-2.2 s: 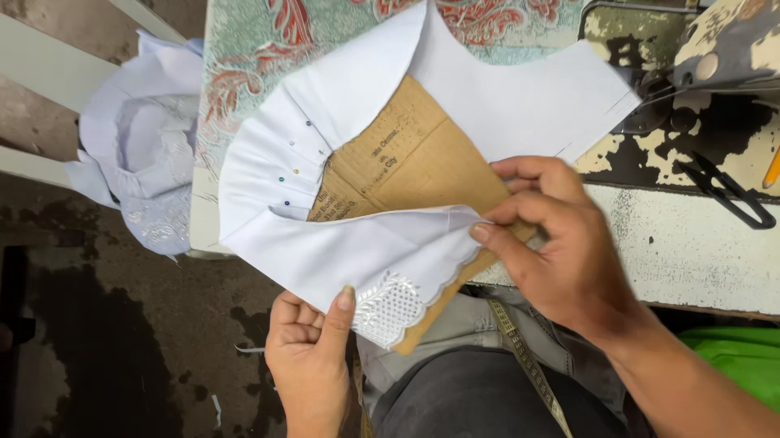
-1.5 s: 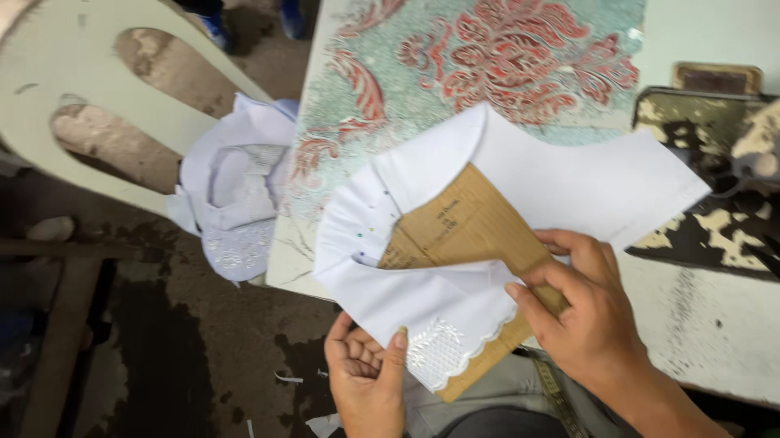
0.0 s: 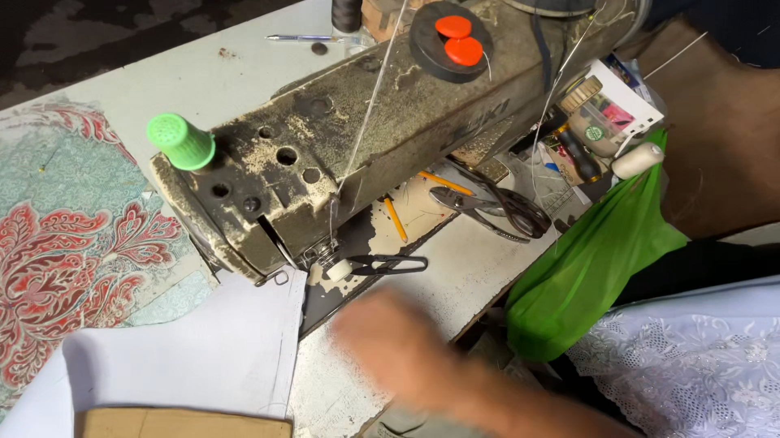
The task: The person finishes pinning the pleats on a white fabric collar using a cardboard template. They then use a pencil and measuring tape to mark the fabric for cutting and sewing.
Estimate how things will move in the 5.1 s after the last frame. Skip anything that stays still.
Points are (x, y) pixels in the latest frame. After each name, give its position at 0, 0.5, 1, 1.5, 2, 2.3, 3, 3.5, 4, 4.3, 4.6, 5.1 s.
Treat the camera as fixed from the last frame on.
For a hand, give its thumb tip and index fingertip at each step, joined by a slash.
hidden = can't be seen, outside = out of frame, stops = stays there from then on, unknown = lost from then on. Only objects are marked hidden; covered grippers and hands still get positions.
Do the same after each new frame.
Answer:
right hand: (351, 348)/(337, 339) (445, 220)/(434, 222) unknown

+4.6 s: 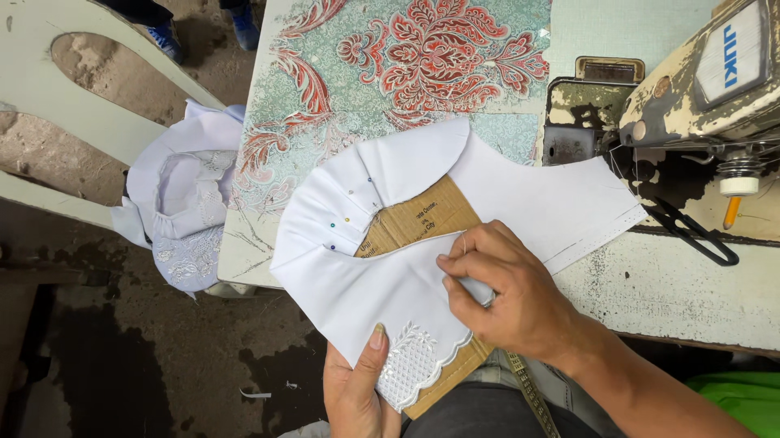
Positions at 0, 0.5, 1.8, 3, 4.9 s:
white pleated fabric collar piece: (362, 189) (346, 197) (459, 275) (457, 302) (460, 126)
brown cardboard template: (433, 221) (437, 226) (513, 314) (487, 348) (520, 197)
left hand: (380, 332)/(361, 289) (375, 347)/(366, 301) (378, 377)/(364, 348) (335, 335)/(365, 321) unknown
right hand: (448, 276)/(442, 267) (473, 285)/(456, 265) (436, 371)/(398, 367) (386, 374)/(384, 362) (572, 263)/(570, 271)

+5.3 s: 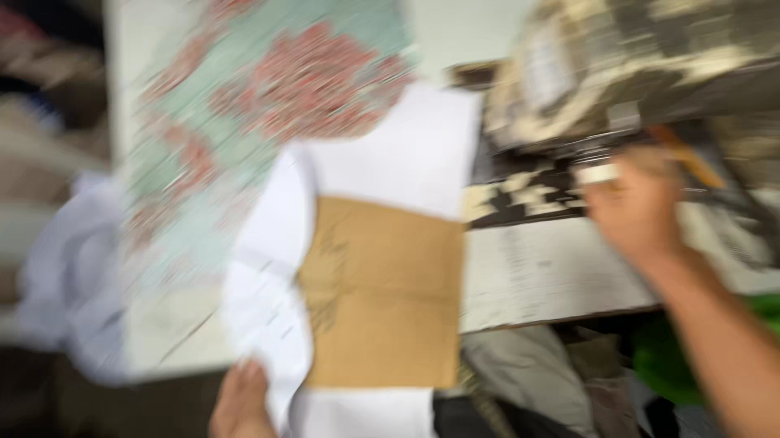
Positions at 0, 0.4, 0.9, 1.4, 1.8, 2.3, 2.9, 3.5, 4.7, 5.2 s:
white pleated fabric collar piece: (294, 239) (275, 274) (283, 265) (281, 262) (288, 256) (289, 254) (279, 271) (285, 269) (295, 266) (298, 266)
brown cardboard template: (396, 273) (390, 295) (397, 278) (390, 269) (400, 268) (401, 269) (393, 287) (395, 283) (405, 278) (407, 271)
right hand: (592, 188)/(611, 191) (375, 383)/(361, 375) (328, 367)/(350, 374) (317, 371)/(341, 377) (325, 360)/(340, 366) (330, 341)/(341, 347) (311, 370)/(321, 372) (323, 351)/(337, 357) (345, 366)/(377, 365) (346, 363)/(378, 361)

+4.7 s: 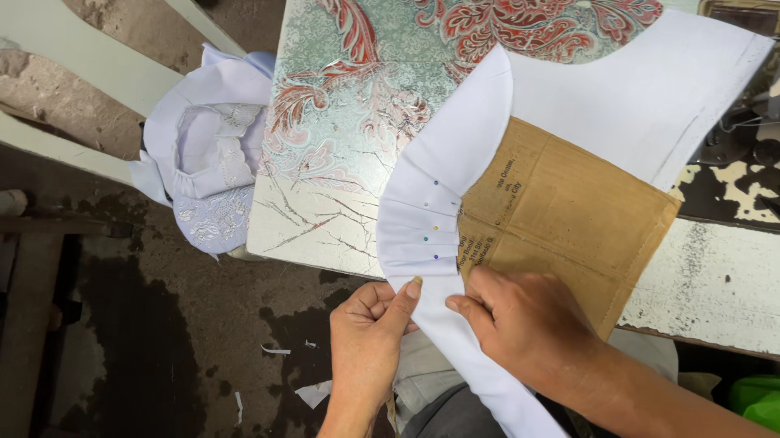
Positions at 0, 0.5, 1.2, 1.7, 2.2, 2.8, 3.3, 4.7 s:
brown cardboard template: (561, 231) (560, 225) (564, 222) (565, 222) (565, 225) (576, 222) stops
left hand: (417, 283)/(421, 290) (417, 286)/(407, 298) (438, 265)/(444, 240) (432, 257)/(446, 247) (435, 262)/(454, 233) (450, 268)/(462, 245) (454, 271)/(467, 241) (442, 293)/(457, 257)
right hand: (456, 301)/(492, 310) (456, 298)/(495, 308) (453, 300)/(486, 305) (453, 301)/(483, 305) (453, 300)/(485, 305) (468, 265)/(476, 265) (485, 282)/(467, 262) (492, 290)/(468, 262)

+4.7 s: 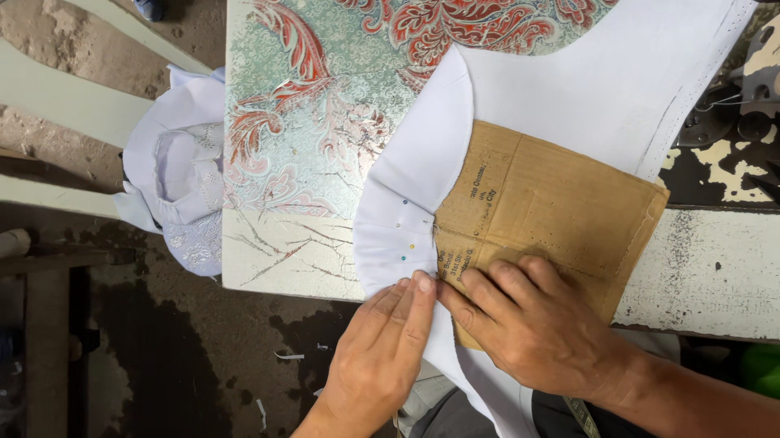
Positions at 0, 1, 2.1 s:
left hand: (411, 323)/(423, 283) (387, 300)/(335, 260) (392, 249)/(329, 214)

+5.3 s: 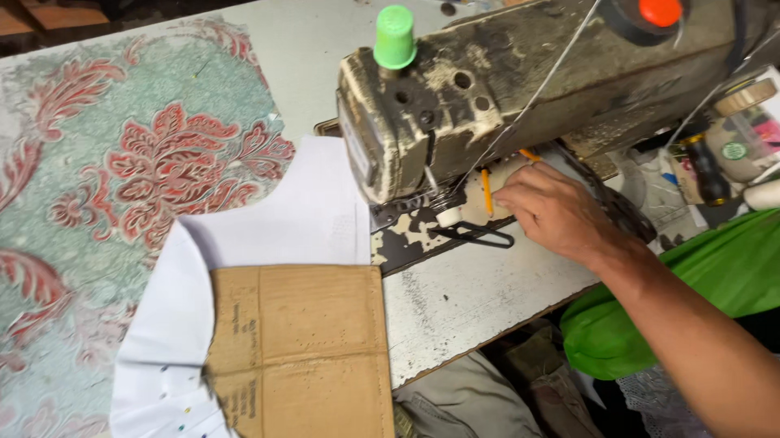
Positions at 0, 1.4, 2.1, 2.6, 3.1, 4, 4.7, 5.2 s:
white pleated fabric collar piece: hidden (166, 367) (167, 368) (168, 366) (173, 361) (169, 364) (188, 351) (182, 355)
brown cardboard template: hidden (290, 351) (290, 353) (283, 341) (290, 339) (291, 346) (309, 328) (300, 334)
yellow-headed sewing pin: hidden outside outside outside outside outside (225, 433) (219, 437)
right hand: (502, 200)/(504, 201) (211, 432)/outside (218, 414)/outside outside (216, 436)/(227, 436) (234, 424)/outside (233, 396)/(179, 409) (239, 433)/(223, 434)

